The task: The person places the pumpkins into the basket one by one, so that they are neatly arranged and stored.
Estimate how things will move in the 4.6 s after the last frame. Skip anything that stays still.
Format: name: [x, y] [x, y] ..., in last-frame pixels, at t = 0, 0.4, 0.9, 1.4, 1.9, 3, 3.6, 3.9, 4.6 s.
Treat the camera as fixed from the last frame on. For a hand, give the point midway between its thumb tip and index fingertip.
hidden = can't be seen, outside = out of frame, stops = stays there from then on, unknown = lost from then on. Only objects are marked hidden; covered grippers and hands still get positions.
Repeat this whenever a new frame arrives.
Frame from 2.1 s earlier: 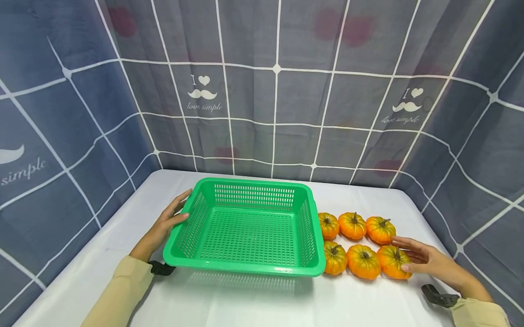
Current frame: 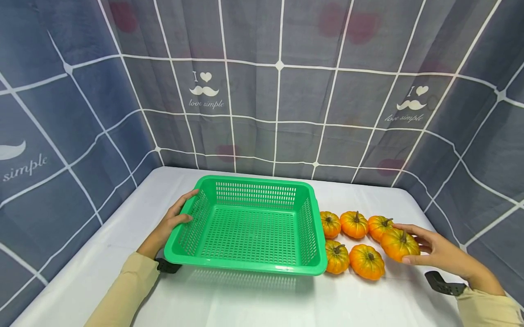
small orange pumpkin: [400, 245] [394, 236] [382, 229] [367, 223] [351, 218] [323, 209] [313, 202] [305, 200] [283, 197]
right hand: [399, 244] [393, 236] [380, 228] [365, 222] [349, 217] [322, 205] [312, 201] [304, 199] [281, 195]

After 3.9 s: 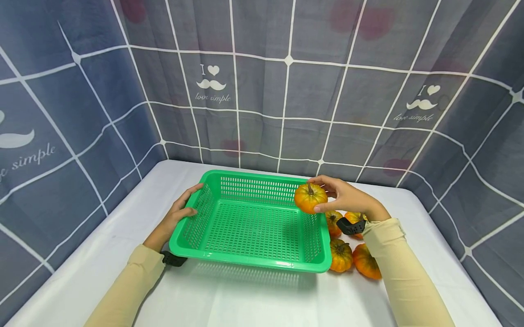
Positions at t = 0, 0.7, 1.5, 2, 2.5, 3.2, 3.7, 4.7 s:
small orange pumpkin: [310, 198] [288, 194] [269, 193] [257, 197] [245, 201] [234, 203] [228, 206] [228, 207]
right hand: [310, 197] [286, 193] [267, 193] [255, 196] [242, 200] [231, 202] [225, 205] [226, 203]

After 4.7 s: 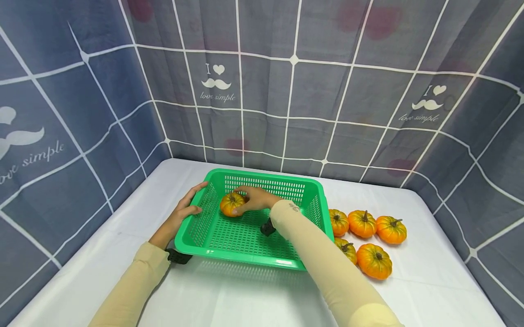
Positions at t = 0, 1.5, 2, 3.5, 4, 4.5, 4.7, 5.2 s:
right hand: [230, 202] [244, 191] [252, 185] [283, 185] [297, 187] [315, 190] [321, 192] [337, 197]

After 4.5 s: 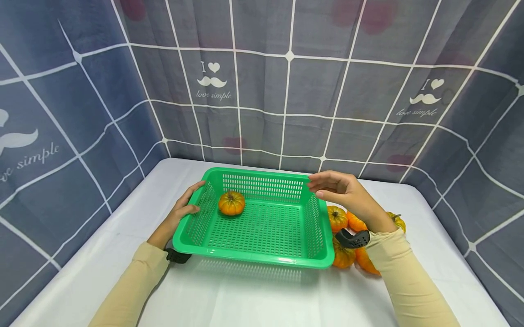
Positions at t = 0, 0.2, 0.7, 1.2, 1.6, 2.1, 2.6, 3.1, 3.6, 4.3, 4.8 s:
small orange pumpkin: [368, 261] [368, 261] [368, 261] [368, 261] [368, 261] [368, 261] [368, 261] [368, 261] [378, 259] [382, 250] [379, 241]
right hand: [312, 188] [318, 189] [334, 195] [348, 205] [358, 212] [370, 221] [379, 242] [376, 252] [376, 257] [378, 248] [375, 241]

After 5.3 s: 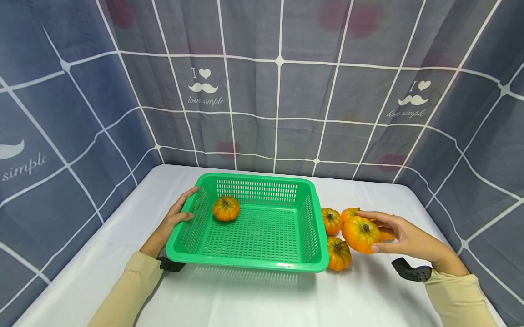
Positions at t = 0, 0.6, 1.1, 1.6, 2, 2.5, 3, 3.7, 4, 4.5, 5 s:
small orange pumpkin: [361, 234] [354, 224] [346, 220] [337, 216] [323, 212] [306, 207] [290, 204] [276, 200] [270, 199] [262, 201] [257, 203]
right hand: [363, 233] [355, 222] [348, 218] [337, 215] [324, 210] [307, 204] [290, 201] [275, 197] [269, 197] [260, 198] [254, 200]

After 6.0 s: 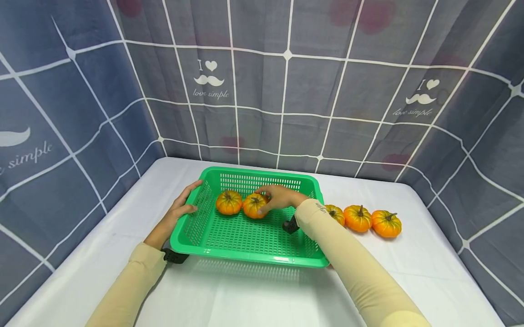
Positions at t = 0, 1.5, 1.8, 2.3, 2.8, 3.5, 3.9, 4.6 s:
right hand: [253, 204] [256, 193] [259, 189] [265, 183] [281, 182] [309, 185] [322, 193] [336, 208]

